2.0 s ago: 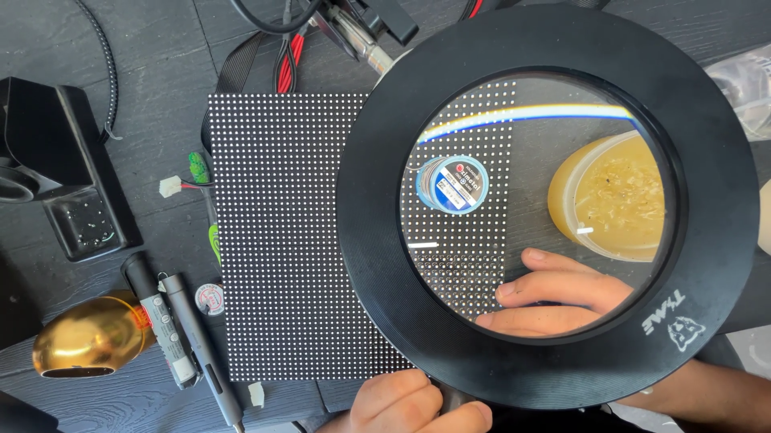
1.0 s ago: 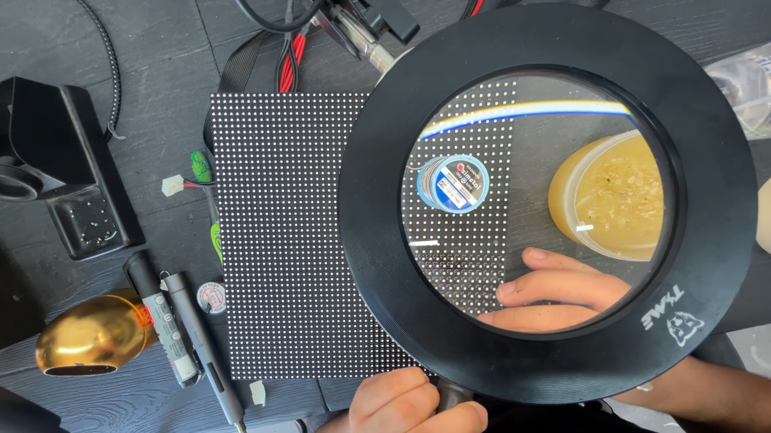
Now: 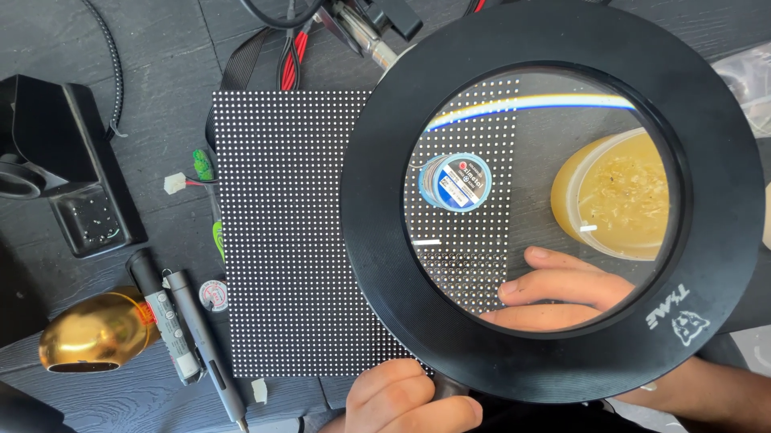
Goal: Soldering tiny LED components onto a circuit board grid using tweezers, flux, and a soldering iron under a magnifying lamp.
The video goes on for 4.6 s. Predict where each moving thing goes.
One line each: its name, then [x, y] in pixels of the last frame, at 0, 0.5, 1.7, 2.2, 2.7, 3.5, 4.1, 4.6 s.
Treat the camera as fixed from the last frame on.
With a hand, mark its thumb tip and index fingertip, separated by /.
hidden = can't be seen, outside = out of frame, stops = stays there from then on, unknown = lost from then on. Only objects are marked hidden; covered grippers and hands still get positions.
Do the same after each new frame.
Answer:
soldering iron: [448, 388] [447, 389] [446, 386] [446, 387] [442, 386] [435, 382] stops
left hand: [438, 402]/[473, 400] [436, 405]/[472, 407] [435, 413]/[468, 403] [434, 415]/[466, 405] [427, 408]/[463, 409] [426, 406]/[428, 430] [428, 408]/[457, 404] [423, 404]/[452, 401]

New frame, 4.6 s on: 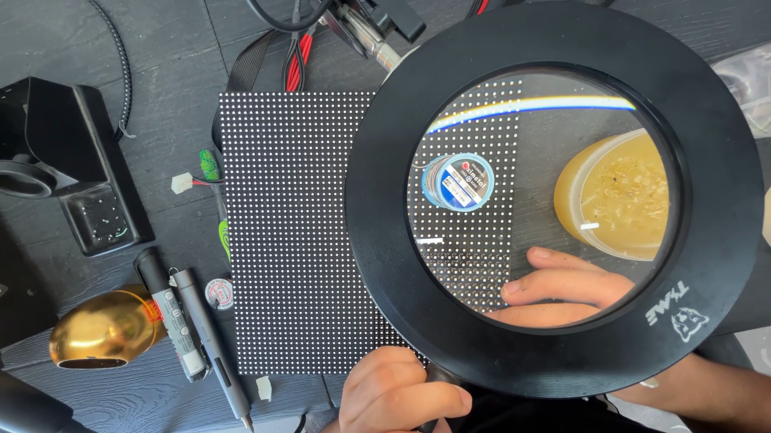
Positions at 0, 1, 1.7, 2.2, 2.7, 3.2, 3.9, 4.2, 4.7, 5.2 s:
soldering iron: [440, 378] [441, 379] [444, 379] [450, 382] [454, 384] [452, 384] [449, 382] [449, 382] [442, 390] [433, 391]
silver tweezers: hidden hidden hidden hidden hidden hidden hidden hidden [647, 380] [685, 370]
left hand: [428, 400]/[457, 397] [433, 410]/[465, 402] [430, 394]/[467, 398] [430, 417]/[466, 400] [450, 421]/[476, 406] [459, 423]/[479, 401] [441, 410]/[476, 403] [435, 412]/[472, 405] [436, 425]/[463, 416] [428, 429]/[448, 417]
right hand: [560, 344]/[503, 321] [563, 345]/[503, 325] [561, 342]/[503, 325] [567, 334]/[505, 325] [565, 339]/[505, 324] [567, 334]/[504, 323] [565, 340]/[504, 326] [562, 338]/[504, 326] [562, 346]/[506, 323] [552, 348]/[527, 313]

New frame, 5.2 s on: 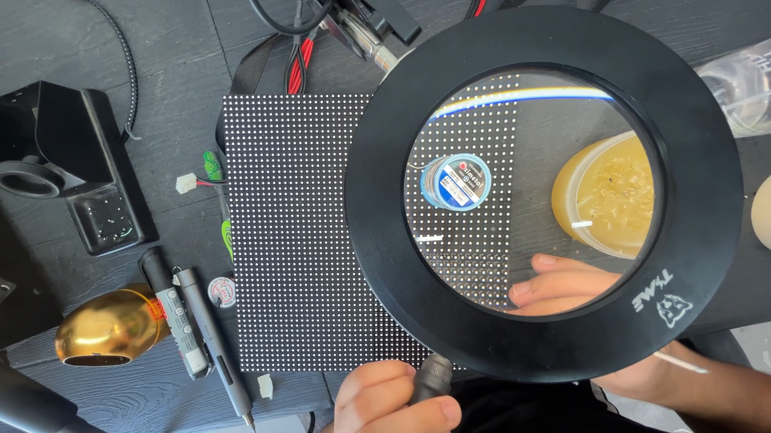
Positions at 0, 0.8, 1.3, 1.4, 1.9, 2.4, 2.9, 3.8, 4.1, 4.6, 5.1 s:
soldering iron: [431, 382] [425, 384] [422, 386] [419, 382] [397, 423] [385, 419] outside outside [7, 235] [16, 228] [16, 228]
silver tweezers: [677, 361] [635, 349] [616, 344] [575, 351] [533, 365] [496, 385] [625, 408] [579, 393] [593, 417] [608, 380] [633, 366]
left hand: [427, 419]/[446, 408] outside/[440, 417] outside [416, 422]/outside outside outside outside outside outside [413, 402]/[418, 416] [524, 351]/[503, 373]
right hand: [548, 342]/[523, 308] [555, 354]/[532, 278] [600, 344]/[564, 337] [571, 345]/[542, 335] [531, 380]/[523, 372] [525, 401]/[490, 378] outside/[583, 414] [596, 423]/[556, 400] outside/[551, 399] [627, 410]/[580, 386] [657, 389]/[587, 352]

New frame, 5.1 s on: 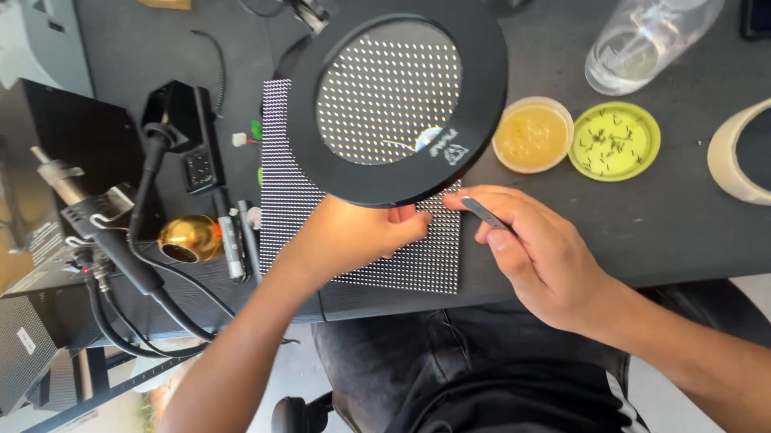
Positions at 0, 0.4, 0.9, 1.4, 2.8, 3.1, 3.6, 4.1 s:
left hand: [423, 216]/[404, 228] [428, 215]/[405, 226] [434, 217]/[407, 232] [434, 221]/[409, 238] [434, 227]/[409, 245] [433, 226]/[414, 240] [432, 228]/[407, 246] [435, 229]/[410, 246]
right hand: [498, 227]/[459, 209] [498, 221]/[466, 199] [499, 219]/[473, 207] [498, 221]/[482, 226] [498, 227]/[471, 208] [496, 224]/[477, 223] [499, 228]/[469, 211] [498, 227]/[475, 221]

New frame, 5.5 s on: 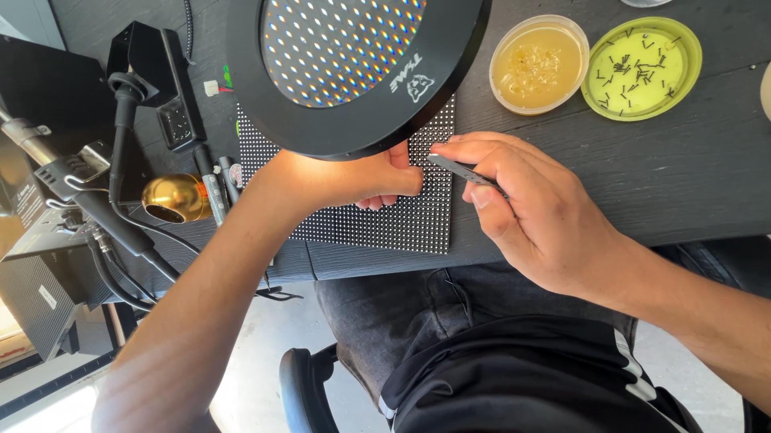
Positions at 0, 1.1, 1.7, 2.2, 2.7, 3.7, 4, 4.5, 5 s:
silver tweezers: [465, 173] [486, 154] [480, 159] [450, 246] [382, 266] [307, 186] stops
black tweezers: hidden hidden [223, 198] [223, 198] [223, 198] [223, 198] [223, 198] [198, 217] [178, 210]
left hand: [408, 188]/[388, 207] [363, 185]/[383, 166] [438, 275]/[405, 195] [442, 294]/[407, 226] [368, 277]/[387, 249] [243, 230]/[229, 208] [203, 231]/[192, 224] [189, 256]/[177, 239] [175, 245]/[170, 259]
right hand: [485, 186]/[474, 200] [484, 183]/[457, 176] [459, 185]/[435, 171] [440, 274]/[418, 248] [439, 234]/[437, 225] [405, 276]/[383, 227] [405, 281]/[384, 228] [408, 277]/[388, 226] [412, 266]/[395, 217]

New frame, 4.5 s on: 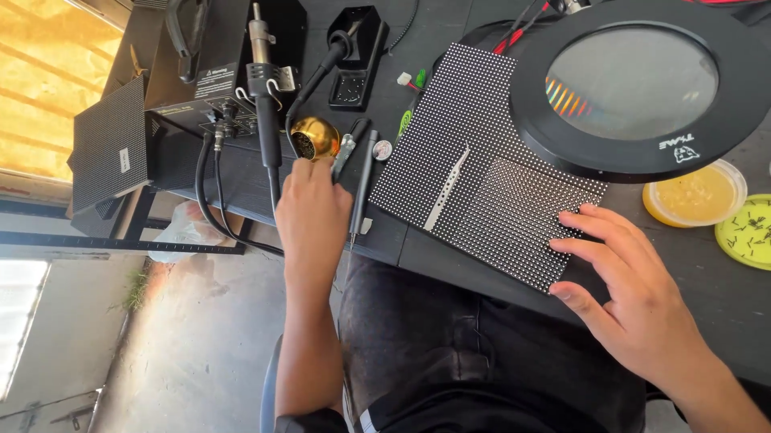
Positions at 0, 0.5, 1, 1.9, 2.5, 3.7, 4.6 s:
black tweezers: [336, 166] [334, 153] [479, 251] [513, 264] [529, 314] hidden hidden
left hand: [334, 190]/[332, 173] [340, 176]/[331, 184] [526, 262]/[528, 246] [560, 269]/[552, 251] [555, 296]/[569, 279] [556, 255]/[573, 251] [566, 263]/[571, 257]
right hand: [556, 287]/[552, 243] [561, 280]/[561, 240] [541, 302]/[565, 231] [564, 279]/[572, 252] [589, 249]/[589, 235] [569, 297]/[573, 235] [563, 277]/[565, 234]

